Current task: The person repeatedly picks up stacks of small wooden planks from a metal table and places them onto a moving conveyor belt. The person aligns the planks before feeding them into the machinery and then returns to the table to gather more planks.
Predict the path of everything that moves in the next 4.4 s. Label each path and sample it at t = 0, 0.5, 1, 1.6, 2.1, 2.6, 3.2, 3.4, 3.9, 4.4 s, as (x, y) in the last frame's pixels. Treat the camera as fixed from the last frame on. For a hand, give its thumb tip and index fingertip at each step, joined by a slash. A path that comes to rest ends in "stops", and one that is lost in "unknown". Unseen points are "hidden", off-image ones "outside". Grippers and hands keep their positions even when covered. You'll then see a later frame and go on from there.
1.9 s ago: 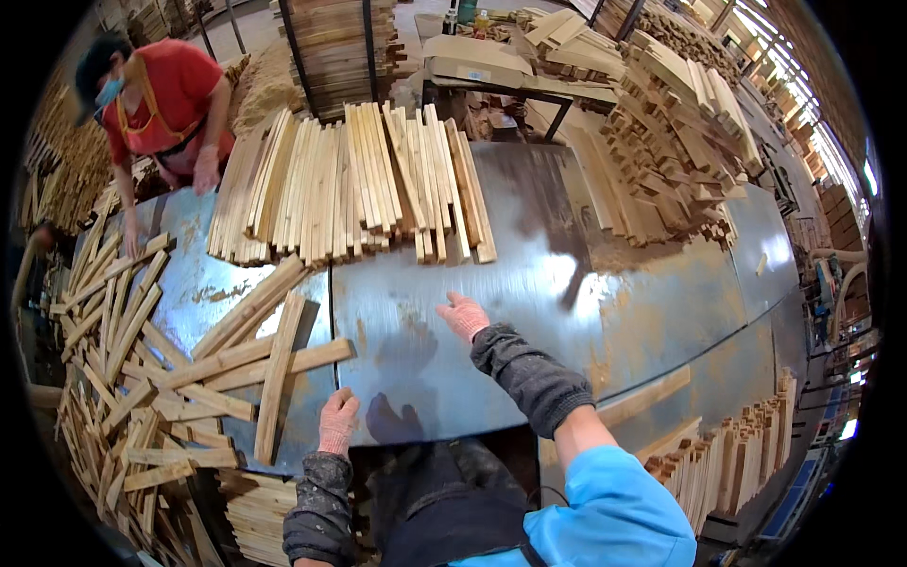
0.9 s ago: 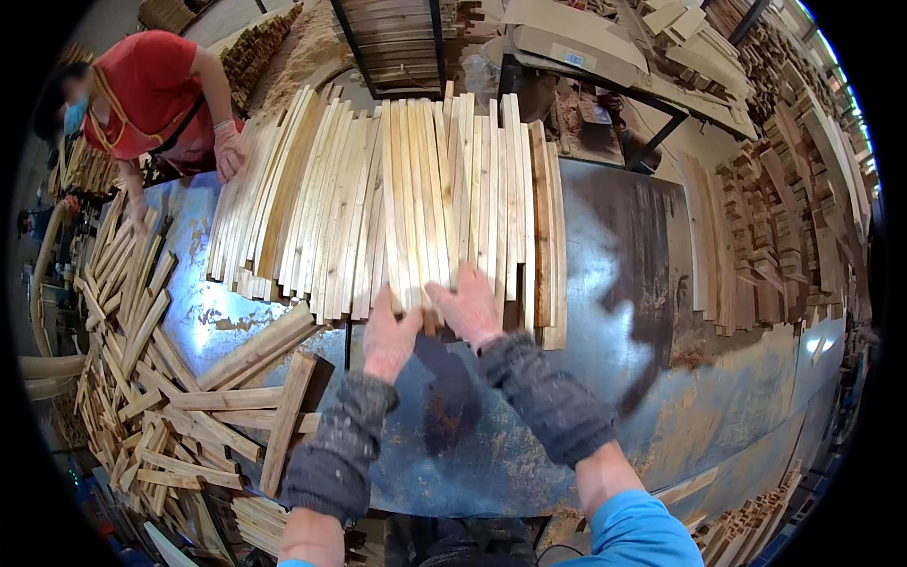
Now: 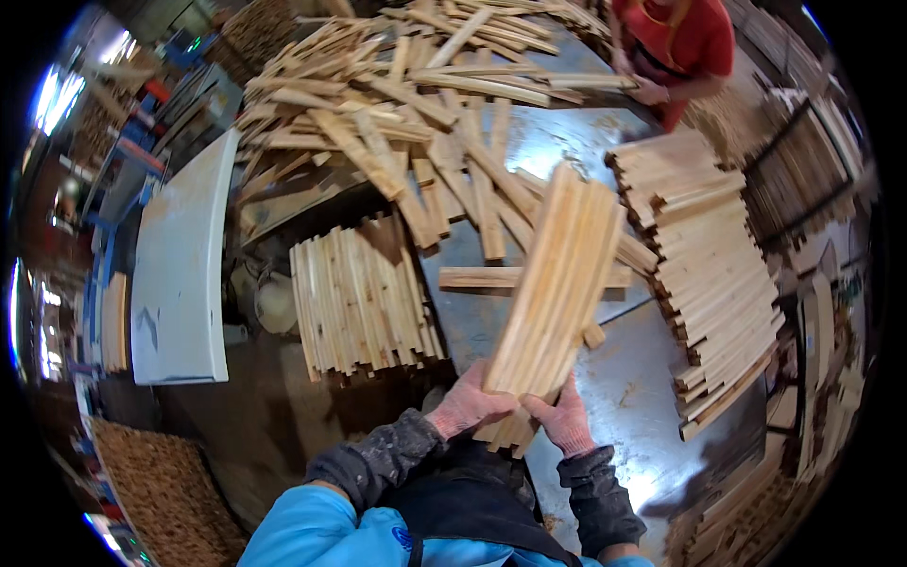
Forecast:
small bundle of pale wooden planks: (556, 295) (353, 297) (380, 276) (404, 287) (404, 287) hidden hidden hidden hidden hidden
wide batch of wooden planks: (716, 319) (716, 319) (716, 319) (716, 319) (716, 319) (718, 317) (725, 334) (722, 332) (712, 342) (627, 425)
left hand: (513, 400)/(509, 371) (368, 355)/(367, 342) (397, 326)/(396, 328) (400, 336)/(396, 349) (577, 351)/(572, 339) (647, 287)/(631, 261) (646, 327)/(644, 305) (644, 326)/(662, 292) (627, 343)/(647, 307) (495, 425)/(526, 389)
right hand: (523, 401)/(555, 358) (379, 354)/(407, 318) (398, 328)/(422, 316) (442, 420)/(465, 409) (671, 431)/(682, 443) (704, 411)/(703, 422) (723, 412)/(719, 416) (735, 396)/(730, 405) (731, 399)/(727, 410) (625, 501)/(618, 504)

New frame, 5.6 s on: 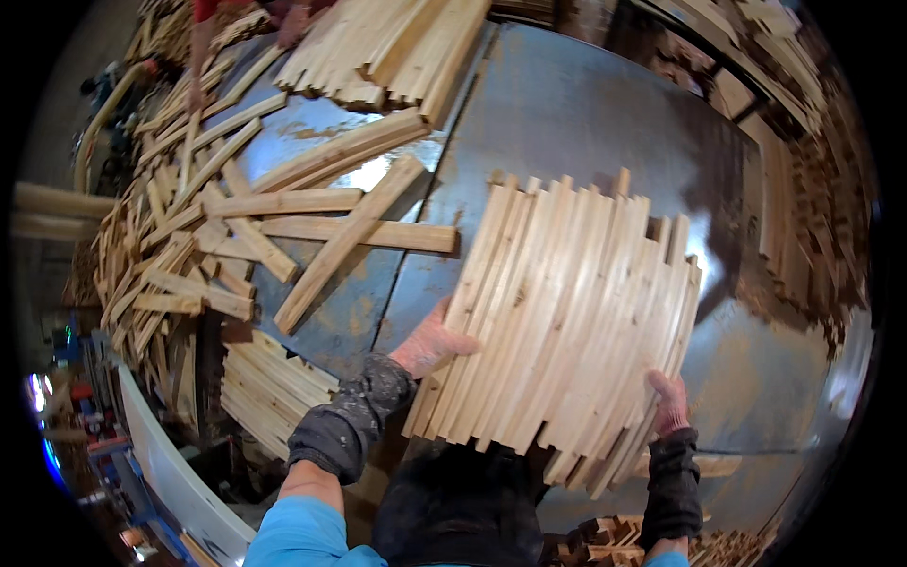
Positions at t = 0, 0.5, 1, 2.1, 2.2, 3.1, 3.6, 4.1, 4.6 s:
wide batch of wooden planks: (560, 326) (535, 343) (297, 425) (223, 510) (216, 509) (206, 518) stops
left hand: (480, 344)/(478, 296) (449, 388)/(437, 327) (269, 528)/(243, 479) (219, 541)/(219, 536) (212, 537)/(210, 533) (212, 545)/(204, 538) (215, 548)/(205, 539) stops
right hand: (654, 374)/(651, 359) (657, 387)/(649, 362) (409, 475)/(413, 396) (210, 492)/(207, 481) (204, 496)/(200, 482) (194, 516)/(193, 499) (189, 526)/(176, 513) (194, 529)/(181, 517) (200, 537)/(193, 527)

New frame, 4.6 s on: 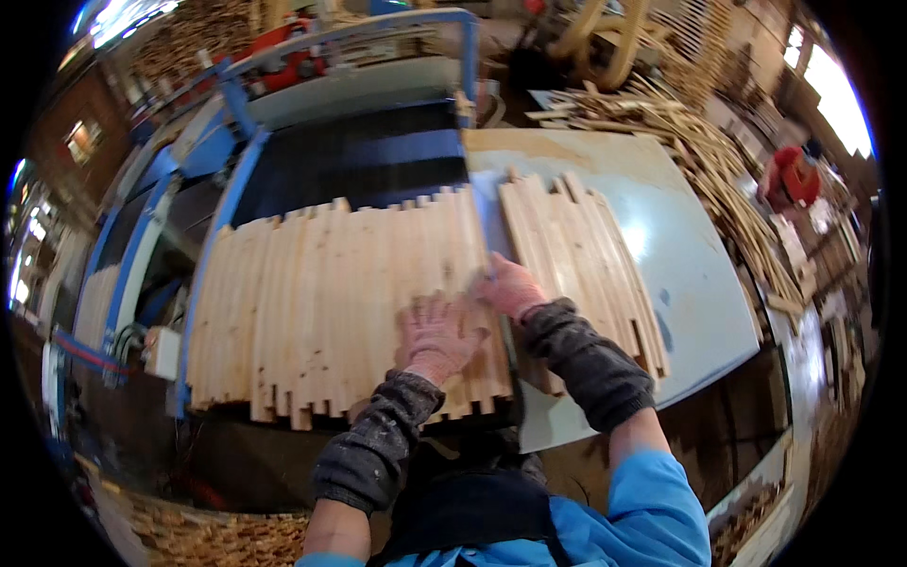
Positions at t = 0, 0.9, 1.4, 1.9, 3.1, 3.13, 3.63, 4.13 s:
left hand: (483, 330)/(457, 295) (170, 356)/(147, 338) (223, 417)/(236, 411) (362, 506)/(359, 510) (397, 532)/(393, 536) (396, 535)/(393, 539) (415, 562)/(419, 561) outside
right hand: (484, 282)/(493, 261) (539, 296)/(542, 271) (499, 357)/(520, 327) (441, 490)/(449, 473) (541, 530)/(541, 525) (542, 528)/(540, 523) (504, 454)/(506, 455) (408, 531)/(396, 532)

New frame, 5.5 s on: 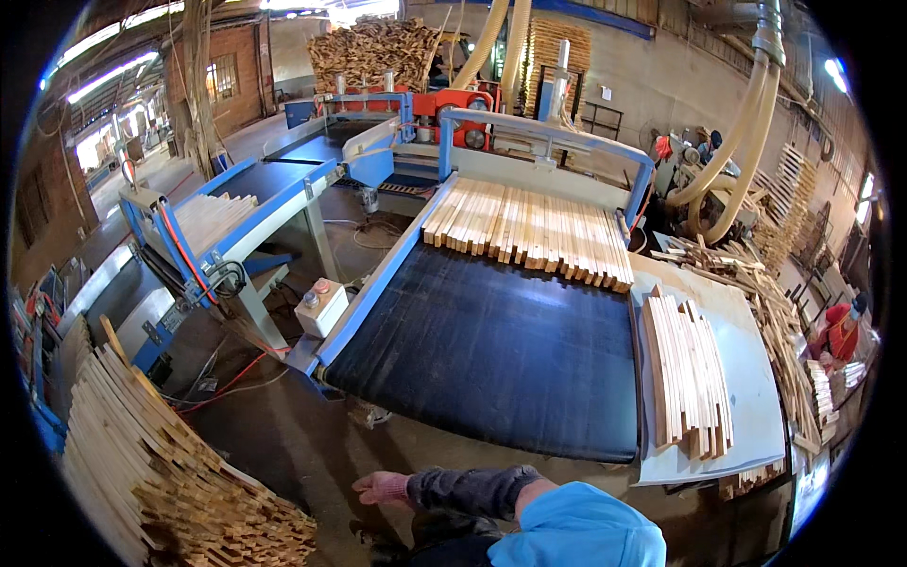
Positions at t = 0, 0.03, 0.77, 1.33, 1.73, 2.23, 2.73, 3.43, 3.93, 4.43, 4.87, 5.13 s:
wide layer of wooden planks: (120, 397) (120, 397) (136, 446) (140, 460) (139, 451) (170, 487) (171, 482) (205, 507) (183, 493) (135, 444) (269, 384) (405, 382)
right hand: (359, 501)/(354, 492) (353, 498)/(348, 487) (185, 424)/(177, 388) (186, 436)/(166, 401) (185, 436)/(160, 400) (249, 487)/(205, 446) (181, 420)/(187, 423) (186, 441)/(188, 440) (172, 452)/(161, 431) (161, 432)/(140, 364) (414, 375)/(399, 335) (560, 376)/(543, 347)

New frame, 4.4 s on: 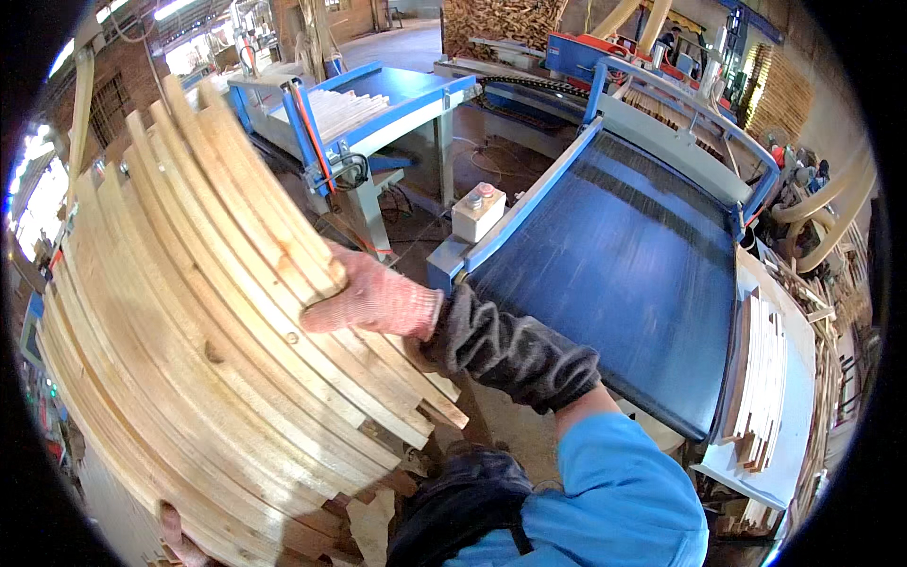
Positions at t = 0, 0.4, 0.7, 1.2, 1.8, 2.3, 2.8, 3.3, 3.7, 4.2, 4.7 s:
wide batch of wooden planks: (758, 380) (758, 380) (758, 380) (758, 380) (758, 380) (758, 380) (758, 380) (763, 380) (721, 352) (703, 339) (708, 345)
wide layer of wooden planks: (220, 340) (431, 293) (563, 307) (623, 362) (594, 290) (594, 265) (611, 271) stops
left hand: (166, 513)/(175, 493) (274, 421)/(288, 396) (491, 360)/(476, 331) (555, 350)/(550, 351) (525, 256)/(511, 236) (581, 296)/(581, 270) (662, 404)/(663, 392) (702, 427)/(713, 393) (671, 404)/(669, 362) (667, 441)/(674, 415) (650, 523)/(645, 512)
right hand: (305, 330)/(279, 245) (594, 296)/(580, 256) (691, 331)/(675, 303) (683, 401)/(684, 387) (642, 316)/(649, 312) (622, 295)/(635, 309) (757, 357)/(768, 357) (759, 403)/(760, 406) (728, 375)/(727, 388) (717, 358)/(711, 361) (638, 537)/(633, 534)

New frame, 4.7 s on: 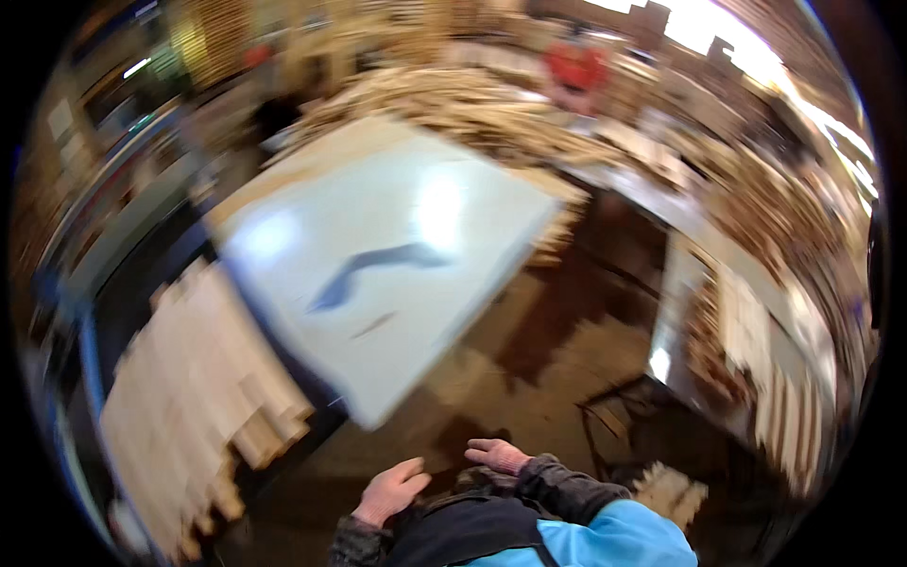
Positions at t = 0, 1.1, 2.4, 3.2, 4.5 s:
left hand: (427, 477)/(420, 463) (585, 257)/(579, 257) (652, 175)/(640, 170) (654, 173)/(650, 164) (645, 187)/(648, 195)
right hand: (467, 454)/(470, 444) (616, 352)/(612, 362) (660, 200)/(658, 208) (659, 173)/(670, 176) (658, 191)/(667, 196)

